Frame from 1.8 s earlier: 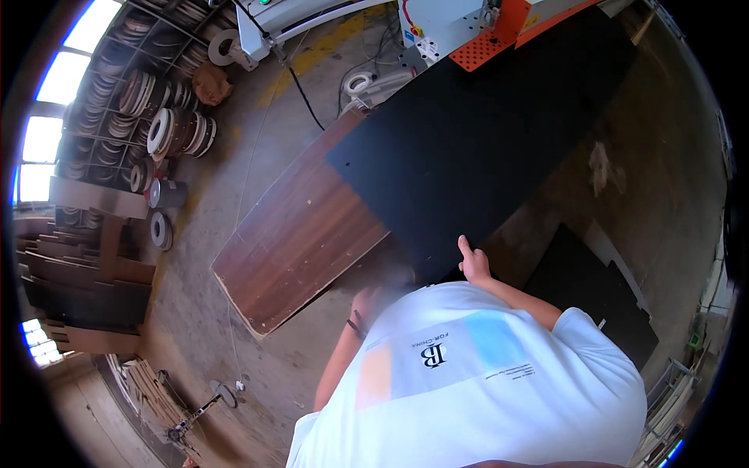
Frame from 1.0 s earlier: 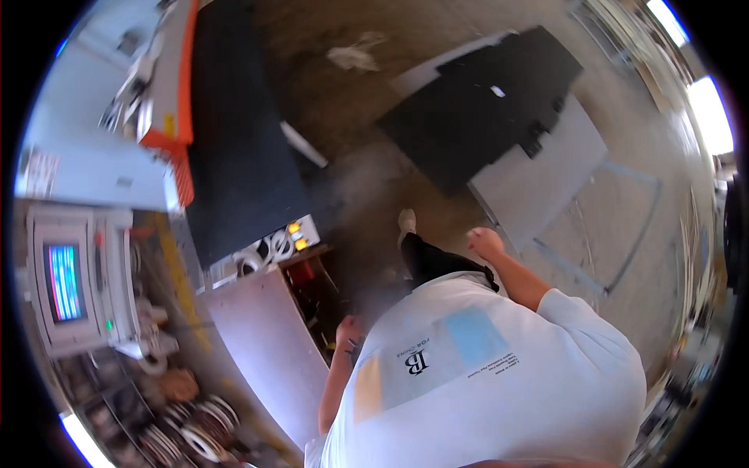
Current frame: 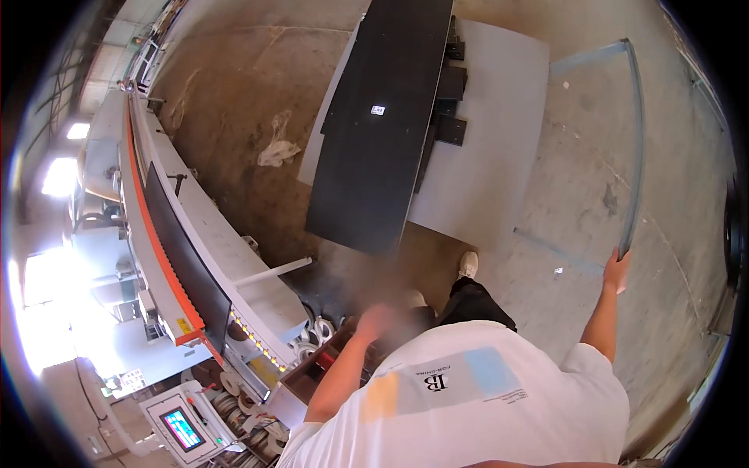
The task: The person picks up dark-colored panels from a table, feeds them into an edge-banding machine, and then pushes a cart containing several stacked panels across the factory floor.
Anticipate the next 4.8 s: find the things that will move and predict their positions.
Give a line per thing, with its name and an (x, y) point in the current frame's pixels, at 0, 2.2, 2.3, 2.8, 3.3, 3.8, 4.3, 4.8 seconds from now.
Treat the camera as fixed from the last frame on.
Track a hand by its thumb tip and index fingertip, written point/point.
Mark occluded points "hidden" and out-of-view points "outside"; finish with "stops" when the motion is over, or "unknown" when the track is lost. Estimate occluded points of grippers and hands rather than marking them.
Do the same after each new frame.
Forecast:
large black panel: (380, 119) (486, 223) (489, 219) (497, 179) (376, 133) (340, 307) (362, 355) (345, 374)
gray platform cart with stacked panels: (474, 135) (561, 124) stops
left hand: (389, 317)/(389, 315) (432, 201)/(437, 211) (414, 156)/(422, 164) (402, 125)/(413, 135) (260, 178)/(285, 154) (306, 419)/(301, 394) (396, 454)/(385, 440) (434, 443)/(434, 429)
right hand: (617, 247)/(629, 249) (536, 391)/(526, 387) (538, 413)/(528, 409) outside (645, 343)/(643, 327) (574, 96)/(564, 90) (288, 111)/(294, 111) (209, 274)/(220, 259)

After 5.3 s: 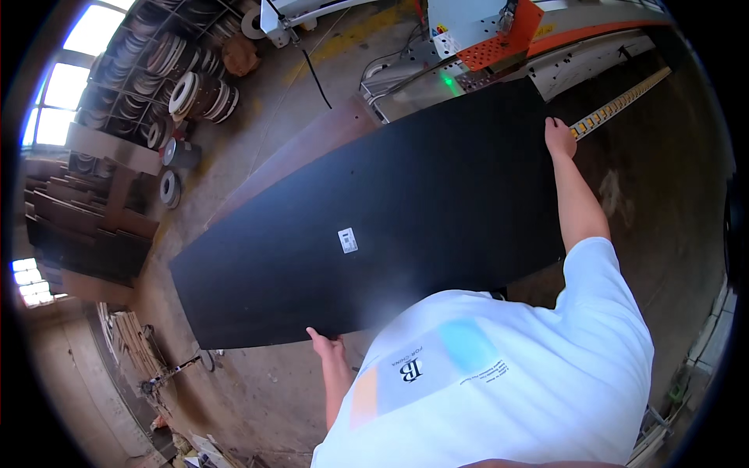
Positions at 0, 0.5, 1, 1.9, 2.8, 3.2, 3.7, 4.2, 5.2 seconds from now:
large black panel: (374, 216) (384, 219) (381, 238) (376, 243) (368, 240) (366, 237) (372, 234) (393, 210) (410, 198)
left hand: (307, 328)/(317, 322) (311, 318)/(325, 315) (309, 317)/(329, 319) (294, 322)/(311, 323) (295, 323)/(312, 319) (298, 321)/(315, 318) (309, 327)/(326, 324) (308, 331)/(324, 329) (319, 317)/(336, 317)
right hand: (550, 117)/(555, 118) (578, 209)/(574, 215) (465, 269)/(461, 275) (478, 266)/(470, 268) (519, 248)/(516, 248) (523, 237)/(520, 241) (530, 214)/(524, 223) (535, 218)/(528, 228) (539, 204)/(533, 215)

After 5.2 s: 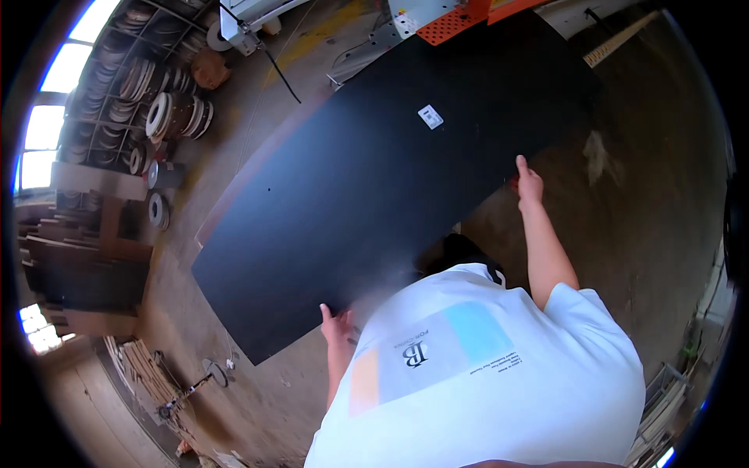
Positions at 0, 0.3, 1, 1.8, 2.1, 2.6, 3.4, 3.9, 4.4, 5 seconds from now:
large black panel: (392, 164) (379, 185) (361, 181) (372, 198) (374, 195) (419, 129) (502, 82) (608, 104) stops
left hand: (322, 304)/(339, 301) (300, 317)/(316, 314) (301, 317)/(316, 318) (324, 316)/(329, 318) (343, 315)/(346, 316) (356, 284)/(355, 286) (393, 255)/(390, 256) (377, 231)/(375, 230) (379, 230)/(376, 231) (406, 310)/(399, 307)
right hand: (520, 156)/(516, 168) (485, 181)/(481, 195) (450, 210)/(448, 223) (433, 226)/(431, 235) (415, 240)/(418, 249) (429, 225)/(424, 243) (492, 169)/(498, 178) (484, 189)/(478, 197) (423, 362)/(415, 364) (343, 381)/(343, 379)

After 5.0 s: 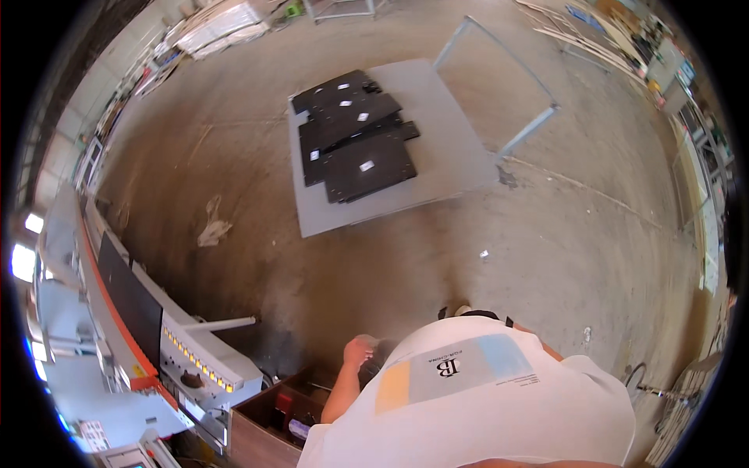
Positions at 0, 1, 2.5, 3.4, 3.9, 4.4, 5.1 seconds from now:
gray platform cart with stacked panels: (392, 140) (392, 140) (405, 82) (406, 86) (412, 77) (422, 70) (404, 97)
left hand: (367, 338)/(370, 344) (434, 181)/(433, 186) (502, 156)/(502, 160) (518, 120)/(518, 125) (526, 102)/(527, 110) (536, 107)/(536, 110) (549, 130)/(549, 135)
right hand: (500, 333)/(501, 333) (552, 157)/(557, 157) (520, 70)/(524, 69) (474, 58)/(476, 59) (468, 61)/(468, 63) (463, 60)/(464, 64) (452, 90)/(450, 93)

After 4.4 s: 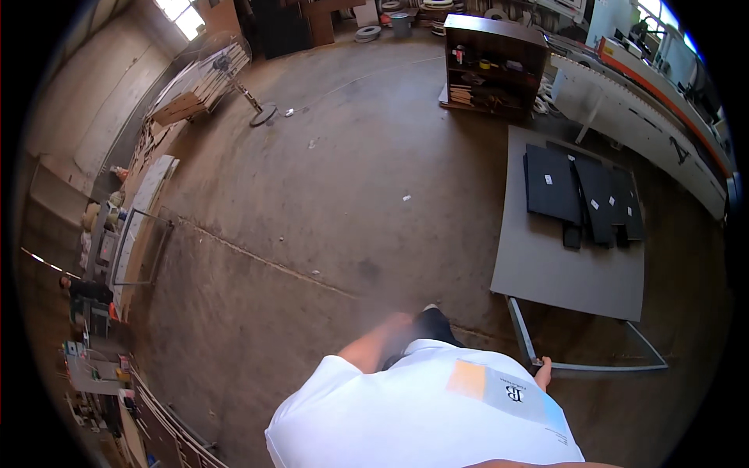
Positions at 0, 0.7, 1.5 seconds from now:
gray platform cart with stacked panels: (576, 228) (571, 219) (570, 151)
left hand: (411, 325)/(410, 326) (400, 243)/(399, 244) (427, 166)/(427, 171)
right hand: (546, 357)/(540, 360) (537, 285)/(538, 285) (507, 143)/(509, 152)

